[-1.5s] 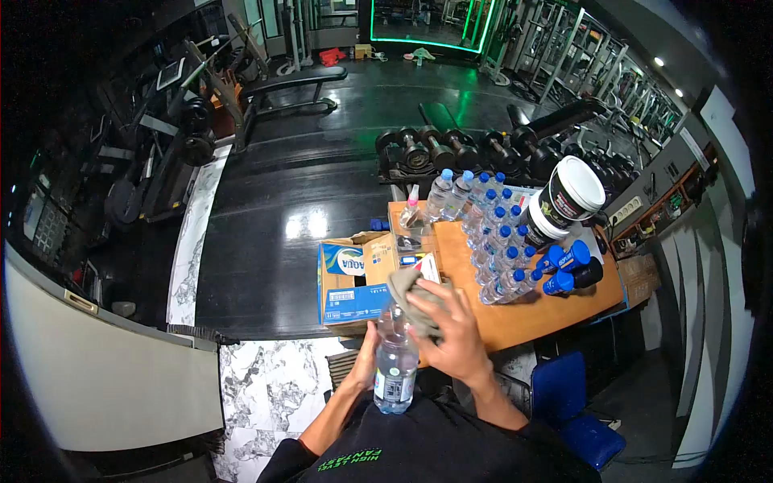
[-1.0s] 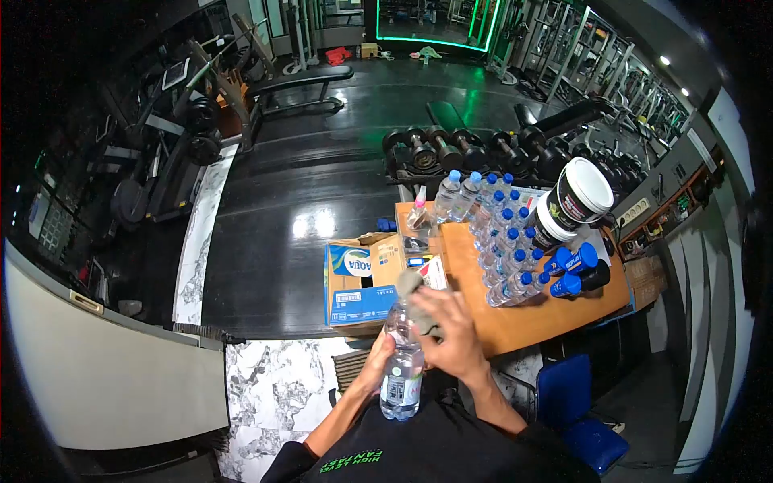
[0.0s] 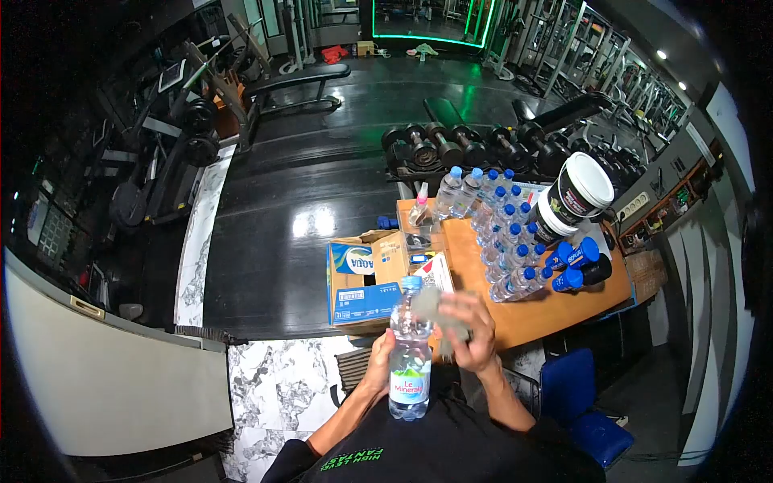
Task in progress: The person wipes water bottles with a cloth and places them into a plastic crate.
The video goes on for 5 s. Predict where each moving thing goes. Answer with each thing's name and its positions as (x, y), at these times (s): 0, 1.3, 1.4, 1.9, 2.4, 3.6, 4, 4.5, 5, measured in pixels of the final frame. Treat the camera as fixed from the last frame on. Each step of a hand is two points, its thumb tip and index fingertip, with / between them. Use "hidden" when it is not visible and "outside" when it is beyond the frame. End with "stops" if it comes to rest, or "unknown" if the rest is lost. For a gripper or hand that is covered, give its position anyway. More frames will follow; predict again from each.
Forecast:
clear water bottle with light blue cap: (411, 353) (400, 347) (399, 345) (392, 315) (394, 315) (382, 313) (378, 310) (378, 315) (407, 303)
gray-green cloth: (438, 314) (412, 342) (416, 343) (442, 311) (454, 307) (432, 339) (406, 376) (403, 351) (412, 333)
left hand: (385, 326)/(411, 322) (367, 317)/(405, 314) (365, 314)/(405, 312) (355, 309)/(367, 297) (382, 328)/(366, 299) (359, 317)/(363, 295) (355, 312)/(368, 300) (359, 315)/(387, 307) (396, 317)/(409, 303)
right hand: (445, 327)/(444, 305) (420, 350)/(411, 339) (423, 352)/(415, 341) (458, 305)/(439, 289) (468, 313)/(454, 287) (439, 353)/(431, 330) (419, 396)/(399, 379) (404, 377)/(391, 349) (413, 352)/(404, 324)

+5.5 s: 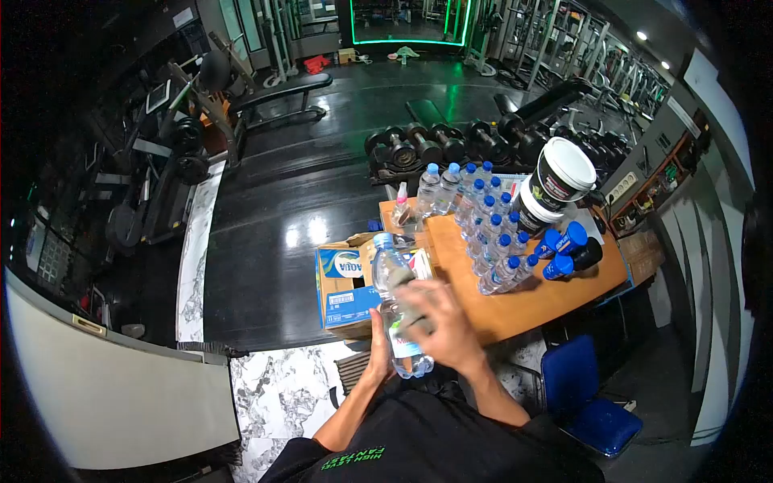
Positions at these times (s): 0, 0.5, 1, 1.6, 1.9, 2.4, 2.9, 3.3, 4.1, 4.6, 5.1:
clear water bottle with light blue cap: (399, 309) (381, 306) (360, 303) (375, 301) (374, 298) (384, 308) (384, 307) (367, 304) (359, 299) (357, 299) (361, 308)
gray-green cloth: (411, 302) (430, 325) (418, 342) (410, 373) (383, 314) (396, 298) (411, 294) (412, 354) (414, 320) (419, 338) (421, 334)
left hand: (367, 304)/(401, 295) (354, 303)/(393, 298) (335, 305)/(372, 295) (352, 293)/(389, 292) (347, 295)/(390, 289) (361, 298)/(390, 292) (362, 297)/(391, 290) (343, 295)/(375, 289) (335, 290)/(365, 278) (375, 302)/(361, 274) (398, 312)/(369, 282)
right hand: (417, 318)/(411, 288) (437, 333)/(429, 306) (429, 348)/(416, 326) (417, 383)/(402, 363) (388, 331)/(377, 303) (393, 320)/(385, 290) (407, 312)/(408, 280) (421, 364)/(408, 345) (419, 319)/(407, 308) (433, 306)/(398, 308) (425, 312)/(405, 312)

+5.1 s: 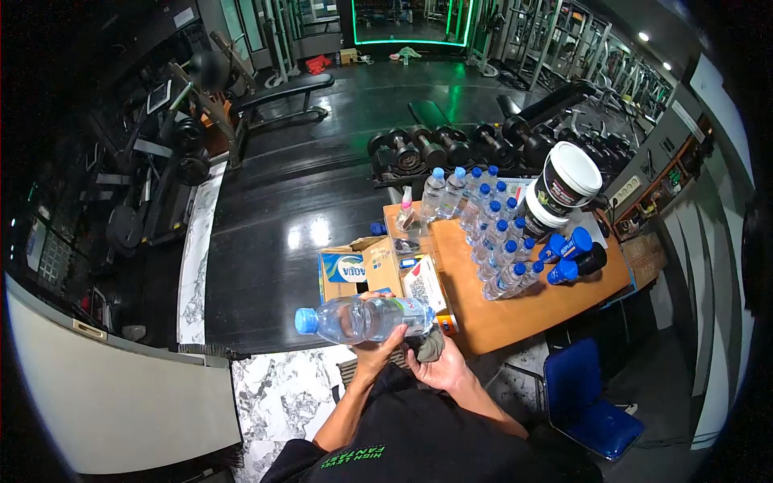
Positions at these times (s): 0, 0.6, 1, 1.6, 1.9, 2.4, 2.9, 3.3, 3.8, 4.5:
clear water bottle with light blue cap: (368, 320) (347, 312) (344, 314) (323, 317) (329, 319) (348, 331) (346, 336) (352, 342) (365, 352) (371, 345)
gray-green cloth: (428, 344) (461, 321) (408, 340) (413, 357) (447, 314) (395, 351) (380, 357) (397, 357) (431, 333) (398, 367)
left hand: (406, 324)/(376, 294) (349, 305)/(342, 293) (357, 309)/(350, 299) (341, 307)/(325, 295) (304, 308)/(326, 296) (321, 312)/(347, 305) (325, 317)/(346, 311) (321, 324)/(346, 318) (331, 334)/(354, 325) (350, 329)/(377, 325)
right hand: (432, 322)/(412, 322) (459, 328)/(447, 308) (408, 343)/(402, 317) (425, 334)/(397, 349) (462, 310)/(432, 297) (396, 368)/(390, 343) (391, 371)/(374, 351) (395, 369)/(395, 340) (429, 346)/(428, 319) (412, 391)/(407, 358)

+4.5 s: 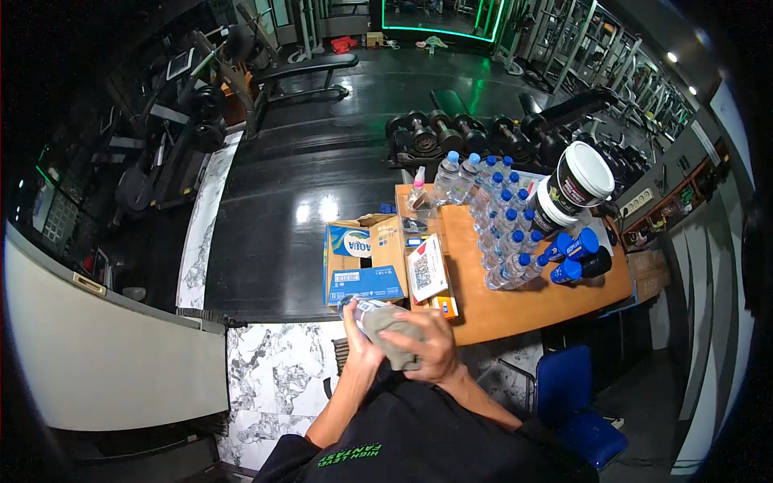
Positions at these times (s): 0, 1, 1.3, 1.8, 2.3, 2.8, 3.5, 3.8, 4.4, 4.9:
clear water bottle with light blue cap: (368, 314) (389, 320) (391, 314) (399, 302) (394, 297) (382, 291) (380, 299) (396, 292) (404, 281) (430, 282)
gray-green cloth: (394, 334) (438, 334) (445, 318) (441, 325) (430, 319) (412, 316) (429, 307) (441, 307) (451, 320) (492, 316)
left hand: (350, 296)/(377, 295) (368, 292)/(393, 296) (366, 284)/(391, 289) (378, 272)/(405, 276) (371, 269)/(392, 273) (365, 269)/(386, 272) (360, 291)/(399, 280) (366, 269)/(410, 269) (373, 254)/(422, 255) (396, 252)/(445, 257)
right hand: (405, 360)/(404, 326) (429, 358)/(436, 324) (447, 331)/(442, 309) (445, 343)/(437, 317) (434, 334)/(422, 314) (419, 335)/(411, 307) (429, 312)/(431, 294) (431, 312)/(432, 293) (452, 316)/(444, 300) (513, 315)/(498, 294)

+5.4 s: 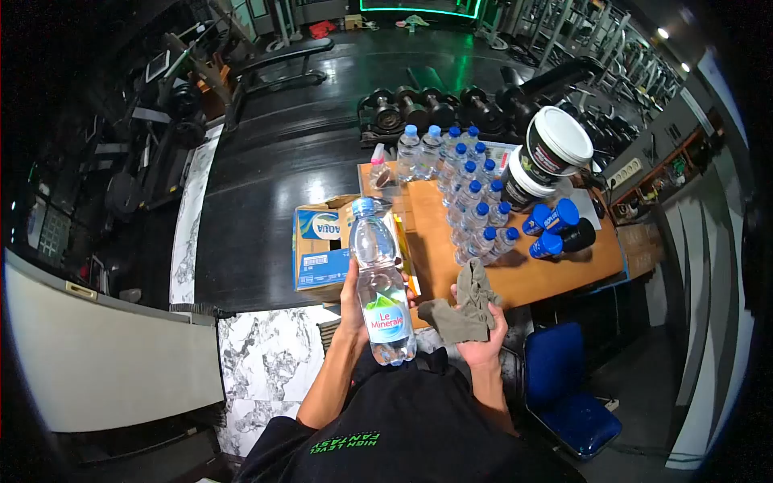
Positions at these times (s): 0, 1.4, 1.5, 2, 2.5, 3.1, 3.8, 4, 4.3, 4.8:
clear water bottle with light blue cap: (382, 284) (382, 278) (398, 296) (450, 430) outside outside outside outside stops
gray-green cloth: (464, 307) (404, 394) (400, 409) outside outside outside outside outside stops
left hand: (346, 256)/(397, 259) (376, 233)/(410, 275) (398, 249)/(428, 295) (484, 409)/(479, 445) outside outside outside outside outside outside
right hand: (492, 300)/(472, 276) (430, 408)/(425, 383) (424, 428)/(424, 403) outside outside outside outside stops

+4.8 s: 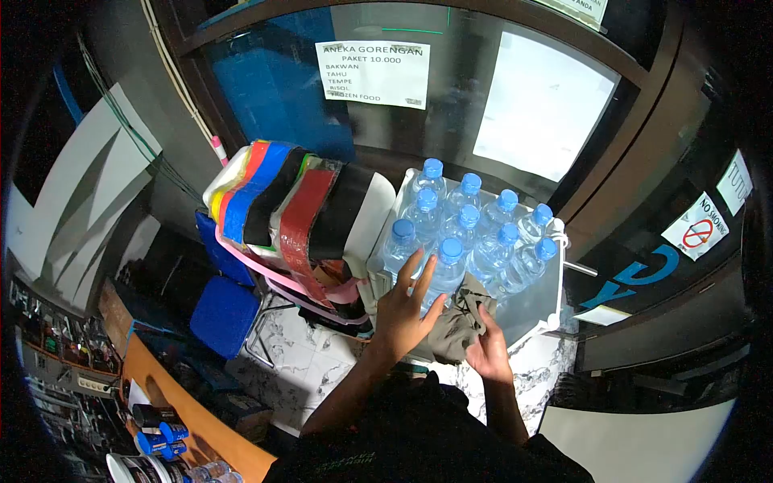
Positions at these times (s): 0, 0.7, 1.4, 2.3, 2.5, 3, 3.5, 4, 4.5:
gray-green cloth: (457, 324) (423, 343) (272, 453) outside outside outside outside outside outside
left hand: (441, 295)/(431, 253) (339, 347)/(337, 336) outside outside outside outside outside outside outside
right hand: (482, 303)/(463, 296) (439, 327)/(414, 312) (257, 423)/(242, 436) outside outside outside outside outside (169, 482)/outside

